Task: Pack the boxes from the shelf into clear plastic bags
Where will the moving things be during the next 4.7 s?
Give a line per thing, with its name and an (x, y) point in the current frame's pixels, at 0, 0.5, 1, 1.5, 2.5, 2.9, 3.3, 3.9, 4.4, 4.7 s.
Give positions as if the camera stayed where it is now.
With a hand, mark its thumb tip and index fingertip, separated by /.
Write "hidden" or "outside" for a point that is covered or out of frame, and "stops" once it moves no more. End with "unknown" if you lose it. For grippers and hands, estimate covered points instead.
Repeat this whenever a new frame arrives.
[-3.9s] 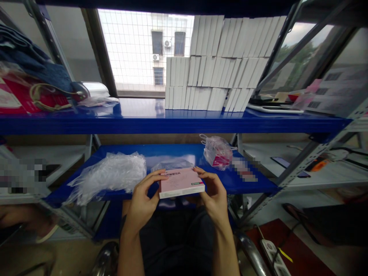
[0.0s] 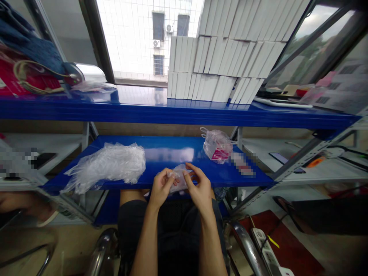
pink box: (179, 181) (176, 182) (175, 184) (177, 198) (173, 184) (177, 187) (181, 183) (202, 158) (223, 141) (226, 140)
clear plastic bag: (179, 178) (177, 179) (174, 182) (178, 191) (173, 184) (176, 184) (180, 183) (201, 157) (221, 140) (224, 139)
left hand: (177, 174)/(176, 178) (174, 169)/(172, 172) (182, 187)/(181, 187) (180, 183)/(182, 184) unknown
right hand: (184, 172)/(185, 164) (179, 178)/(182, 176) (181, 181)/(178, 169) (183, 175)/(181, 173) (188, 170)/(186, 174) (178, 175)/(182, 169) (185, 170)/(189, 164) (212, 162)/(212, 159) (231, 134)/(230, 136) (241, 134)/(240, 134)

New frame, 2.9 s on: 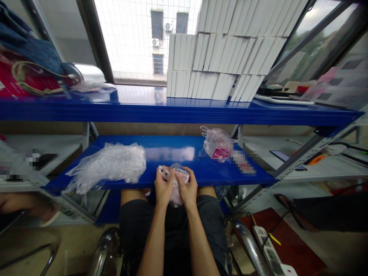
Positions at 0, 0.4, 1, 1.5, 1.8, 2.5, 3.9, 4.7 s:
pink box: (177, 186) (182, 183) (203, 157) (223, 140) (226, 139) (220, 138) stops
clear plastic bag: (177, 184) (180, 182) (201, 157) (221, 139) (224, 138) (219, 136) stops
clear plastic bag: hidden hidden hidden hidden hidden (129, 162) (164, 154) (162, 144)
left hand: (172, 171)/(167, 168) (175, 170)/(177, 173) (194, 157)/(186, 150) (221, 146)/(220, 134) (219, 150)/(216, 136) (120, 162)/(124, 160) (157, 163)/(162, 162) (156, 145)/(151, 133)
right hand: (178, 174)/(182, 168) (185, 170)/(189, 164) (212, 161)/(212, 159) (230, 133)/(230, 135) (241, 133)/(240, 132) (139, 163)/(137, 163) (177, 152)/(169, 151) (183, 150)/(175, 149)

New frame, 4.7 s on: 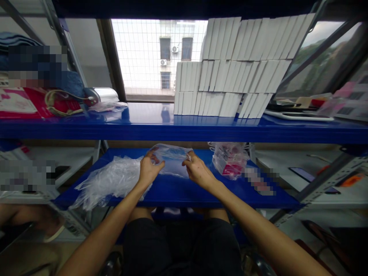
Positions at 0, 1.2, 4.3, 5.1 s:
clear plastic bag: (170, 159) (184, 177) (181, 169) (181, 169)
stack of white boxes: (189, 77) (189, 77) (182, 196) (184, 193)
left hand: (163, 160)/(159, 148) (181, 169)/(183, 170) unknown
right hand: (191, 166)/(182, 165) (189, 172)/(188, 168) (191, 213)/(203, 170) (198, 206)/(202, 176)

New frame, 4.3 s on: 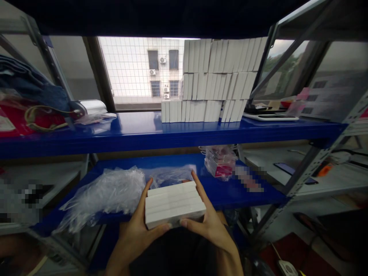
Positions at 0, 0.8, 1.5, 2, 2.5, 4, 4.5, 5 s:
clear plastic bag: (171, 176) (171, 176) (171, 176) (171, 176) (171, 176) (169, 178) (171, 180) (169, 189)
stack of white boxes: (174, 205) (176, 201) (176, 204) (178, 186) (175, 180) (175, 181) (176, 183) (175, 191)
right hand: (183, 221)/(193, 175) (190, 212)/(193, 182) (188, 213)/(192, 183) (191, 199)/(191, 173) (189, 188)/(185, 171) (193, 160)/(190, 155) (186, 164)/(180, 163) (181, 169)/(177, 164)

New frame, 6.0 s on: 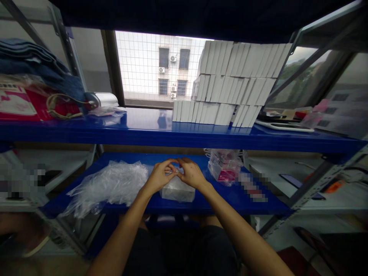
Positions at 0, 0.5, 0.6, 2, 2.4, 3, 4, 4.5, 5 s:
clear plastic bag: (178, 186) (179, 186) (179, 186) (195, 176) (211, 168) (210, 167) (207, 167) stops
stack of white boxes: (178, 190) (179, 190) (179, 190) (195, 177) (211, 170) (210, 169) stops
clear plastic bag: hidden hidden hidden hidden hidden hidden hidden (129, 187) (136, 178)
left hand: (178, 173)/(178, 164) (174, 173)/(177, 166) (174, 176)/(178, 167) (199, 189)/(191, 178) unknown
right hand: (176, 172)/(174, 164) (176, 172)/(176, 170) (179, 170)/(179, 170) (204, 181)/(204, 184) (218, 176)/(219, 178) (209, 183)/(207, 181) (130, 193)/(132, 189) (121, 193)/(122, 189) (139, 168)/(138, 165)

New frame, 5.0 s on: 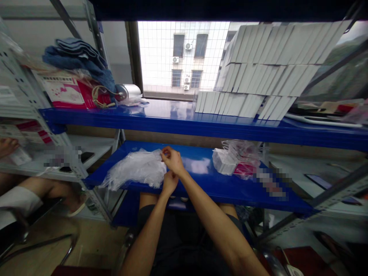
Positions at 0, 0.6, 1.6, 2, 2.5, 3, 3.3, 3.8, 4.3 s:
clear plastic bag: (158, 163) (191, 162) (197, 165) (194, 169) (192, 177) (196, 173) (196, 174) (204, 175) (206, 179)
left hand: (180, 171)/(181, 170) (194, 175)/(200, 171) (183, 170)/(186, 150) (186, 178)/(190, 153) (171, 179)/(181, 163) (189, 172)/(191, 166) (187, 189)/(191, 170) (203, 163)/(205, 162) (189, 100)/(189, 89)
right hand: (162, 154)/(161, 152) (205, 167)/(201, 165) (209, 165)/(206, 161) (207, 172)/(200, 171) (213, 192)/(205, 168) (213, 189)/(205, 171) (212, 191)/(204, 169) (207, 165)/(212, 174) (203, 90)/(202, 82)

